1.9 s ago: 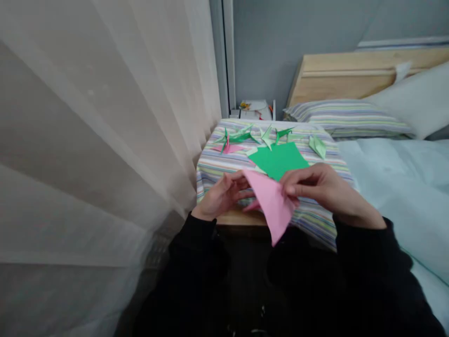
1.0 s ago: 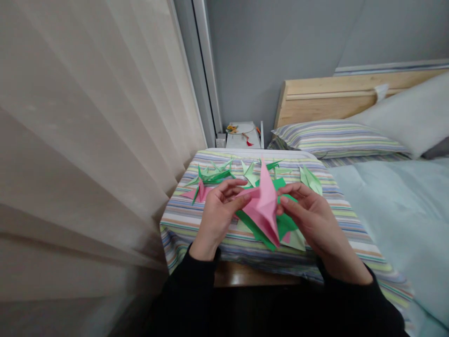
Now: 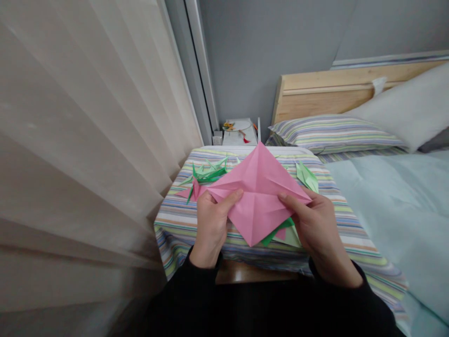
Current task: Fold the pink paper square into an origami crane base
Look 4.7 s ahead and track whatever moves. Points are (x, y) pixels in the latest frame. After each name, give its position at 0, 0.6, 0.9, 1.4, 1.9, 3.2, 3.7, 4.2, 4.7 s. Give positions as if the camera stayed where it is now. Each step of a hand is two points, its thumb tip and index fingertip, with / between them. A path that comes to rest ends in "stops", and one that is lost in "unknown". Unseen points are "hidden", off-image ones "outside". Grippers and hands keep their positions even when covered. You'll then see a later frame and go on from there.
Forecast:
pink origami paper: (256, 194) (250, 202) (271, 235) (274, 243) (274, 243) (277, 268) (268, 244) (266, 223) (262, 223)
left hand: (246, 189)/(236, 184) (241, 191)/(232, 186) (266, 212)/(263, 204) (275, 221)/(272, 207) (275, 218)/(271, 205) (273, 225)/(274, 236) (256, 208)/(253, 186) (257, 210)/(254, 203) (262, 209)/(257, 202)
right hand: (277, 194)/(279, 190) (272, 207)/(278, 209) (280, 205)/(284, 191) (274, 219)/(276, 219) (279, 212)/(277, 221) (276, 227)/(276, 241) (281, 214)/(281, 224) (281, 205)/(289, 178) (282, 211)/(287, 183)

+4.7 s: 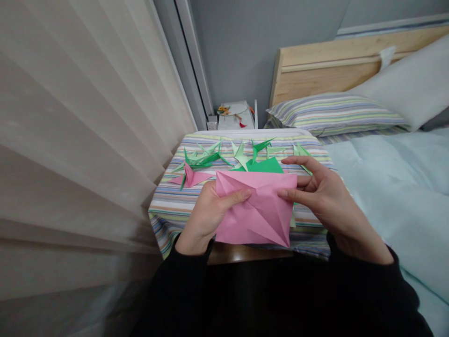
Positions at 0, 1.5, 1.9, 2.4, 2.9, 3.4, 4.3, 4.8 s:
pink origami paper: (256, 206) (262, 220) (267, 225) (275, 222) (261, 203) (262, 220) (264, 183) (254, 178)
left hand: (255, 192)/(251, 186) (263, 199)/(265, 198) (252, 198)/(263, 186) (258, 203)/(267, 173) (241, 176)/(230, 159) (255, 187)/(255, 191) (246, 183)/(241, 168) (231, 171)/(218, 154)
right hand: (276, 193)/(282, 164) (263, 197)/(266, 201) (276, 194)/(277, 177) (269, 195)/(277, 171) (276, 193)/(280, 165) (273, 195)/(268, 199) (295, 166)/(302, 157) (290, 175)/(295, 156)

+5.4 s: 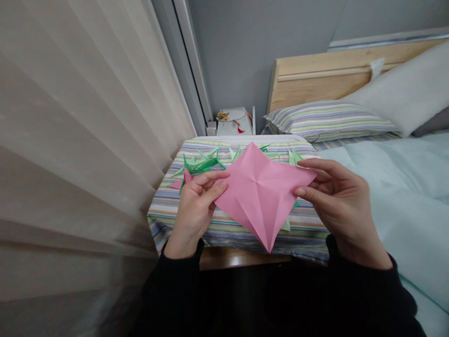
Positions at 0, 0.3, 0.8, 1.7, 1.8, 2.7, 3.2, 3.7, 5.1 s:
pink origami paper: (261, 192) (252, 179) (254, 181) (267, 270) (270, 267) (270, 229) (272, 209) (280, 219) (296, 216)
left hand: (231, 182)/(227, 175) (236, 187)/(215, 156) (229, 184)/(224, 178) (270, 231)/(272, 200) (272, 233)/(272, 207) (260, 200)/(260, 199) (252, 196)/(259, 194) (256, 220)/(265, 214) (272, 210)/(255, 214)
right hand: (290, 189)/(301, 166) (281, 185)/(290, 159) (286, 183)/(292, 173) (264, 205)/(271, 217) (265, 204)/(270, 218) (272, 204)/(273, 207) (267, 207)/(266, 207) (277, 220)/(276, 229) (270, 208)/(278, 221)

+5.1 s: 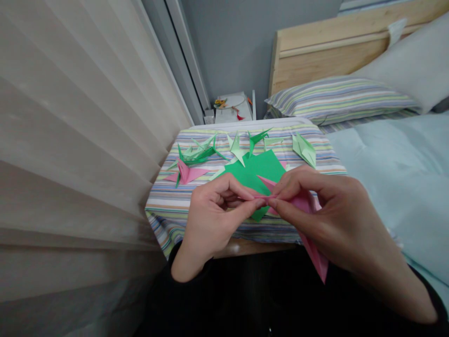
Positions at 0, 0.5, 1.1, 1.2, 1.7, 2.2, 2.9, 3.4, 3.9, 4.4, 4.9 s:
pink origami paper: (300, 206) (301, 202) (302, 202) (302, 202) (304, 201) (303, 202) (304, 201) (304, 201) (303, 197) (305, 196) (308, 198)
left hand: (272, 201)/(253, 205) (271, 196)/(250, 192) (268, 196)/(256, 193) (267, 195)/(256, 192) (259, 192)/(248, 187) (250, 184)/(247, 172) (247, 183)/(251, 184) (264, 186)/(261, 189) (270, 191)/(267, 194) (260, 185)/(260, 187) (254, 182)/(259, 182)
right hand: (269, 199)/(279, 213) (267, 195)/(279, 208) (267, 197)/(282, 211) (267, 197)/(284, 214) (275, 195)/(286, 210) (275, 193)/(283, 209) (277, 191)/(285, 206) (277, 195)/(290, 211) (271, 192)/(278, 182) (270, 190)/(277, 183) (273, 192)/(284, 185)

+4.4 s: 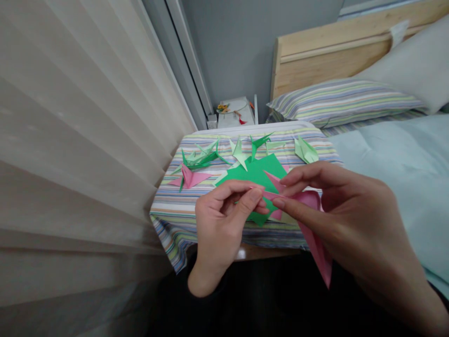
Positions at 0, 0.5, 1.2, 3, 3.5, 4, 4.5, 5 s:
pink origami paper: (307, 201) (310, 203) (310, 205) (290, 204) (285, 159) (313, 154) (327, 177) (329, 170)
left hand: (262, 190)/(262, 192) (256, 188)/(260, 188) (266, 195)/(261, 198) (255, 187)/(249, 187) (253, 179)/(250, 179) (266, 190)/(264, 175) (263, 190)/(267, 185) (265, 189)/(267, 188)
right hand: (272, 195)/(279, 188) (275, 197)/(285, 190) (278, 197)/(285, 195) unknown

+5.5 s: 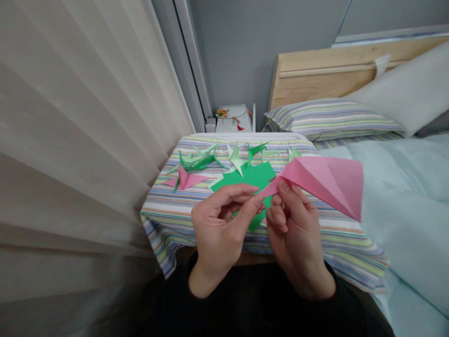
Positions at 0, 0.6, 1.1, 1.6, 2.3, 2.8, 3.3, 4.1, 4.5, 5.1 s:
pink origami paper: (319, 182) (321, 189) (303, 186) (301, 192) (297, 189) (299, 188) (305, 172) (273, 168) (260, 196) (251, 189)
left hand: (264, 194)/(262, 192) (274, 196)/(266, 197) (265, 194)/(258, 212) (273, 191)/(266, 204) (267, 191)/(263, 208) (262, 190)/(266, 200) (253, 190)/(253, 180) (270, 198)/(246, 167) (272, 205)/(263, 168) (250, 181)/(250, 178)
right hand: (278, 180)/(281, 199) (274, 181)/(278, 205) (273, 183)/(278, 200) (268, 189)/(272, 205) (271, 189)/(277, 198) (277, 185)/(282, 200) (279, 174)/(279, 192) (263, 185)/(268, 202) (252, 213)/(278, 234) (263, 198)/(255, 198)

